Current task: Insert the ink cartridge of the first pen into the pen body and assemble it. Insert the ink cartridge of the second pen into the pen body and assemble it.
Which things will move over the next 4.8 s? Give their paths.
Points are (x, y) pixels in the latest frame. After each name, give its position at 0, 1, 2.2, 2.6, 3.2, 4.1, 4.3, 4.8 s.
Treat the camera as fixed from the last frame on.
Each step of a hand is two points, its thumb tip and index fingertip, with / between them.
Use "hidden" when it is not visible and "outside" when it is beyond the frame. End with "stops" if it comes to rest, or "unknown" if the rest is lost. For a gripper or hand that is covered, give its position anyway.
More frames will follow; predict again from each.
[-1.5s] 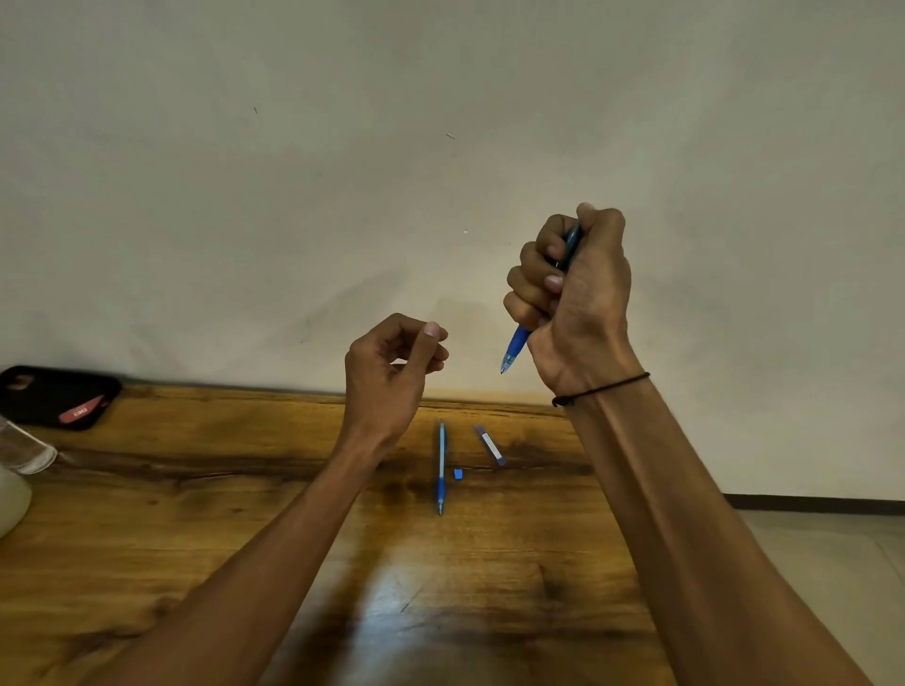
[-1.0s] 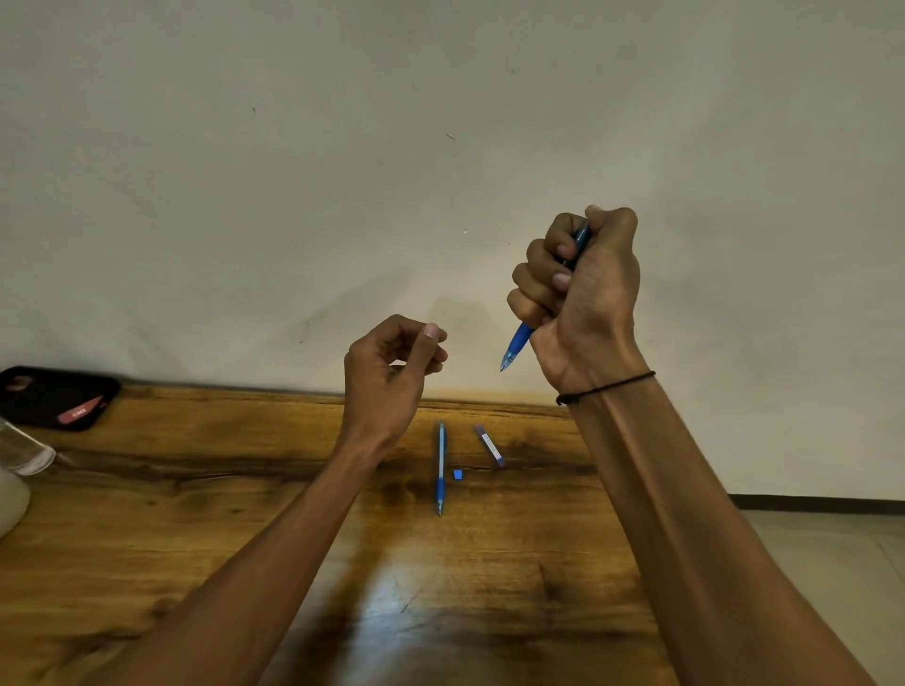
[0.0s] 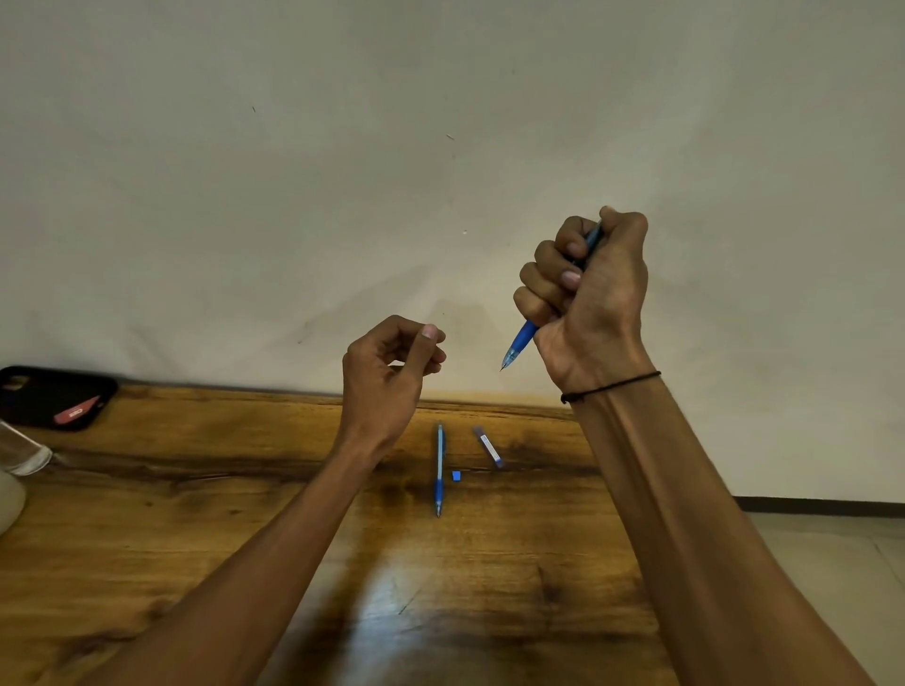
blue mechanical pencil: (553, 296) (555, 298) (539, 315) (543, 312) (512, 314) (490, 445) (487, 480) (482, 487)
left hand: (426, 328)/(435, 334) (427, 331)/(437, 334) (425, 332)/(447, 342) (423, 335)/(440, 340) (442, 340)/(462, 347) (449, 401)/(442, 415) (450, 415)/(439, 432) (451, 411)/(437, 421)
right hand: (598, 222)/(581, 259) (597, 226)/(585, 261) (576, 250)/(551, 280) (583, 244)/(566, 274) (540, 260)/(500, 262) (469, 430)/(494, 416) (470, 468)/(489, 442) (463, 477)/(479, 438)

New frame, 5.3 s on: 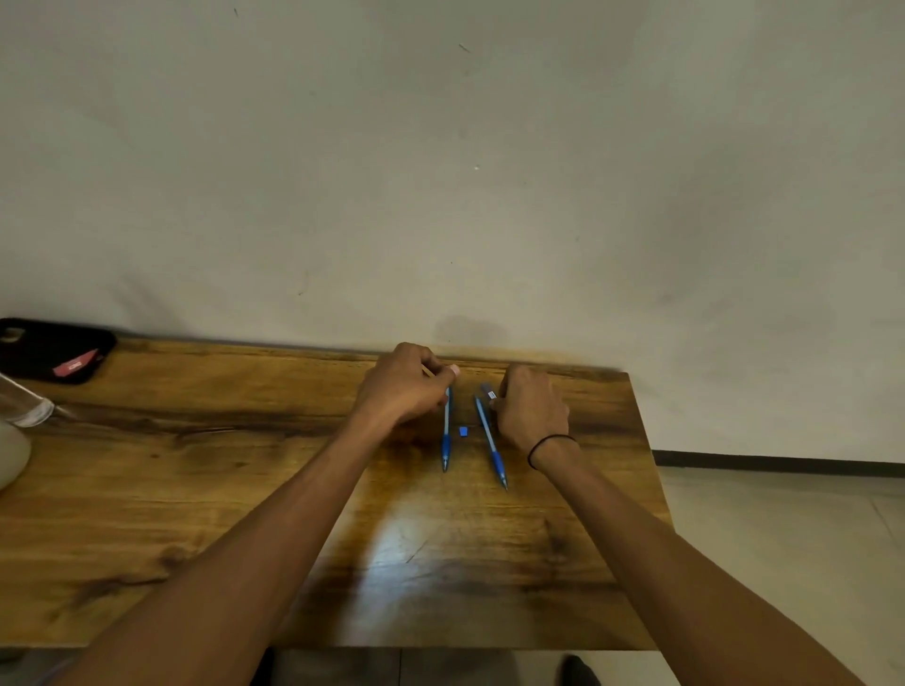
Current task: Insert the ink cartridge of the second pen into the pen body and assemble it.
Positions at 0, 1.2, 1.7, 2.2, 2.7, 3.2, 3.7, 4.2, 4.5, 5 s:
small translucent lead refill case: (492, 397) (450, 358) (448, 349) (452, 348) (455, 345) (454, 346) (454, 345) (459, 342) (478, 324) (492, 312)
thin pencil lead: hidden hidden hidden hidden hidden hidden hidden (423, 349) (443, 325) (453, 308)
left hand: (458, 364)/(448, 373) (331, 309)/(438, 283) (325, 306)/(433, 276) (328, 303)/(438, 275) (330, 301)/(441, 274) (328, 300)/(439, 275) (331, 303)/(442, 275) (339, 285)/(441, 270) (395, 316)/(419, 309) (438, 314)/(443, 306)
right hand: (490, 390)/(507, 393) (445, 362)/(444, 339) (446, 356)/(440, 336) (450, 356)/(442, 338) (450, 351)/(447, 338) (451, 352)/(444, 337) (450, 348)/(445, 336) (458, 349)/(455, 340) (478, 330)/(472, 320) (488, 317)/(482, 307)

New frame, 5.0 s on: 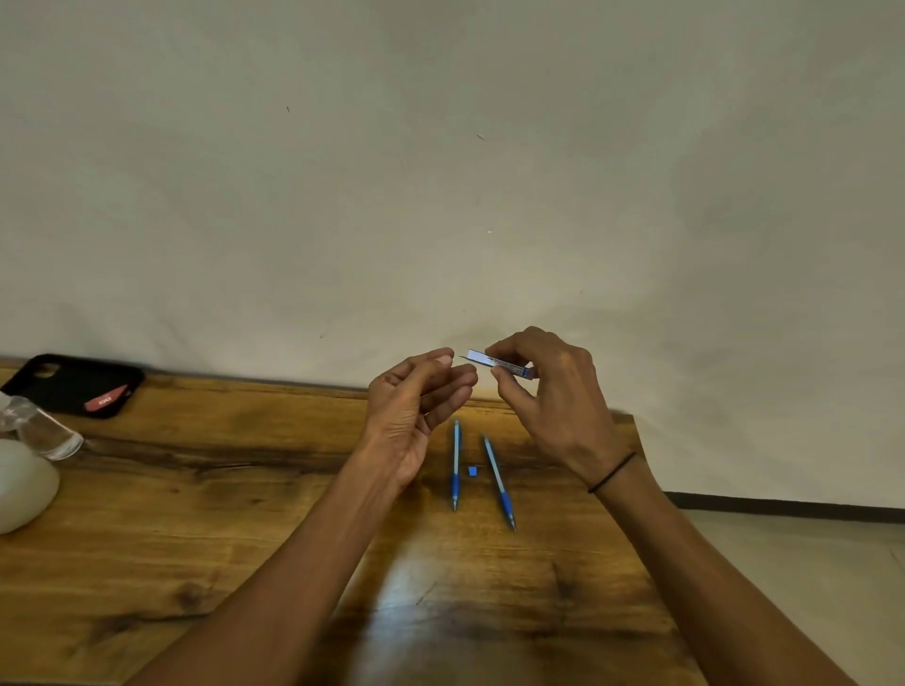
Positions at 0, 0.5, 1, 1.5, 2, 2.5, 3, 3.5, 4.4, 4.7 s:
small translucent lead refill case: (501, 365) (497, 364) (499, 364) (501, 361) (503, 360) (503, 358) (505, 362) (503, 367) (494, 376) (462, 383)
left hand: (449, 361)/(454, 354) (455, 360)/(462, 354) (454, 358)/(462, 352) (459, 354)/(464, 347) (461, 343)/(467, 338) (459, 342)/(464, 335) (461, 340)/(468, 334) (454, 335)/(460, 333) (427, 348)/(439, 352) (427, 371)/(448, 371)
right hand: (496, 365)/(490, 356) (494, 364)/(486, 354) (497, 364)/(489, 352) (501, 363)/(496, 352) (503, 362)/(498, 349) (504, 363)/(500, 347) (504, 364)/(501, 351) (503, 372)/(502, 360) (493, 381)/(497, 373) (461, 390)/(465, 378)

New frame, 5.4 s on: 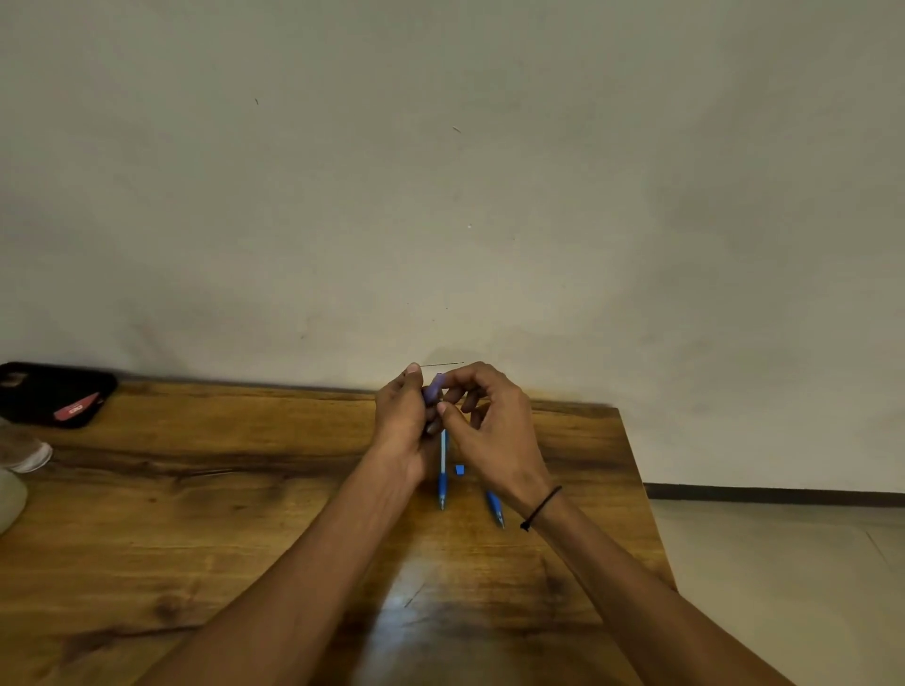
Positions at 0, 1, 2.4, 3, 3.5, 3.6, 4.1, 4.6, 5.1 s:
small translucent lead refill case: (433, 390) (423, 405) (431, 412) (431, 417) (435, 418) (435, 416) (448, 402) (505, 443) hidden
small blue case cap: (460, 468) hidden (448, 402) (452, 411) (450, 413) (451, 410) (471, 385) (507, 414) hidden
thin pencil lead: (441, 364) (430, 376) (426, 383) stops
left hand: (417, 373)/(431, 379) (406, 383)/(415, 384) (397, 375)/(403, 376) (392, 378)/(397, 380) (398, 374)/(403, 374) (397, 374)/(403, 374) (397, 381)/(405, 383) stops
right hand: (443, 407)/(437, 386) (457, 459)/(457, 446) (447, 408)/(446, 393) (448, 420)/(448, 405) (451, 419)/(446, 407) (447, 418)/(446, 404) (462, 389)/(468, 380) (503, 416)/(506, 384) (506, 430)/(501, 400)

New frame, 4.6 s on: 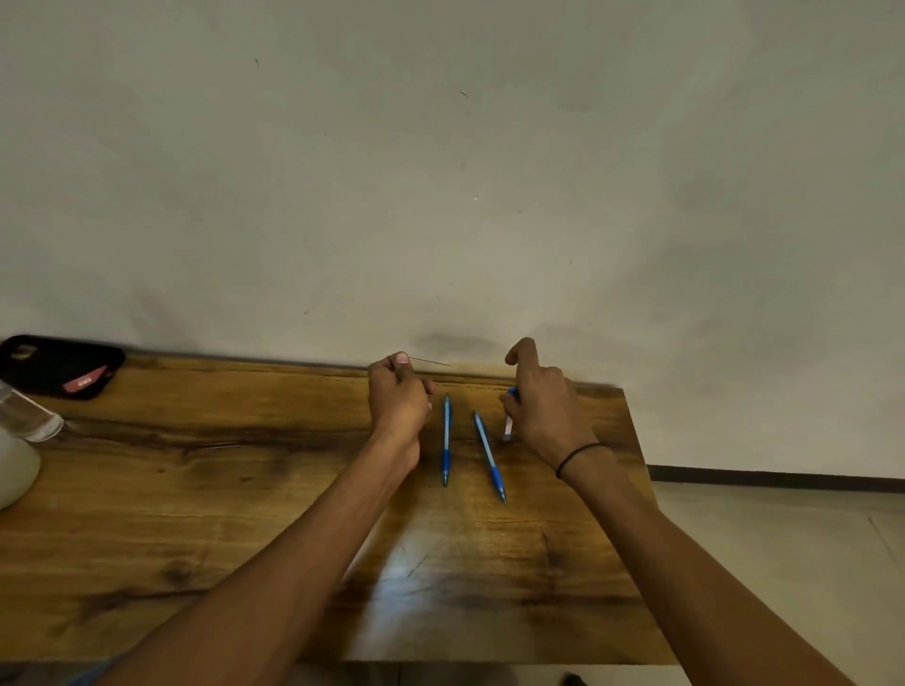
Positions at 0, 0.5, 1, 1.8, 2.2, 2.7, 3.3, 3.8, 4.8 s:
blue mechanical pencil: (447, 440) (447, 440) (447, 440) (447, 440) (447, 440) (449, 437) (443, 436) (452, 428) (455, 397)
thin pencil lead: (430, 361) (432, 360) (441, 363) (461, 376) (472, 379) hidden hidden (495, 355) (482, 320)
left hand: (397, 354)/(411, 355) (400, 354)/(413, 356) (419, 351)/(425, 352) (449, 360)/(450, 358) (450, 388)/(439, 397) (462, 414)/(433, 403) (453, 421)/(433, 421) (463, 426)/(452, 419) (464, 401)/(459, 377)
right hand: (508, 393)/(512, 361) (510, 408)/(506, 378) (496, 377)/(494, 370) (467, 378)/(468, 379) (477, 388)/(479, 391) (487, 404)/(491, 410) (478, 414)/(486, 416) (488, 366)/(489, 367) (476, 332)/(479, 335)

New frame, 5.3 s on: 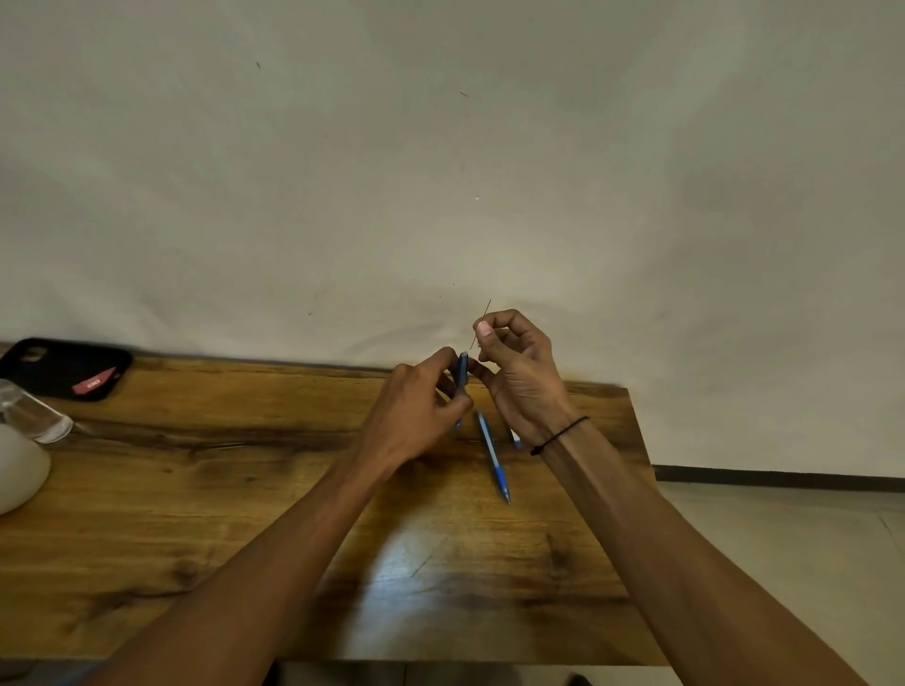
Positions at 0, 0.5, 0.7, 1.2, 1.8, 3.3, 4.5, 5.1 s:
blue mechanical pencil: (460, 388) (460, 388) (460, 388) (457, 385) (460, 383) (460, 382) (488, 316) (545, 282)
left hand: (467, 391)/(465, 369) (467, 389)/(463, 365) (467, 388)/(463, 363) (463, 385)/(461, 360) (463, 380)/(462, 355) (464, 382)/(462, 362) (473, 345)/(458, 327) (440, 356)/(451, 344)
right hand: (476, 329)/(477, 331) (471, 331)/(473, 332) (471, 332)/(471, 333) (470, 340)/(468, 336) (492, 337)/(496, 312) (473, 344)/(491, 323) (502, 281)/(489, 286) (578, 205)/(560, 270)

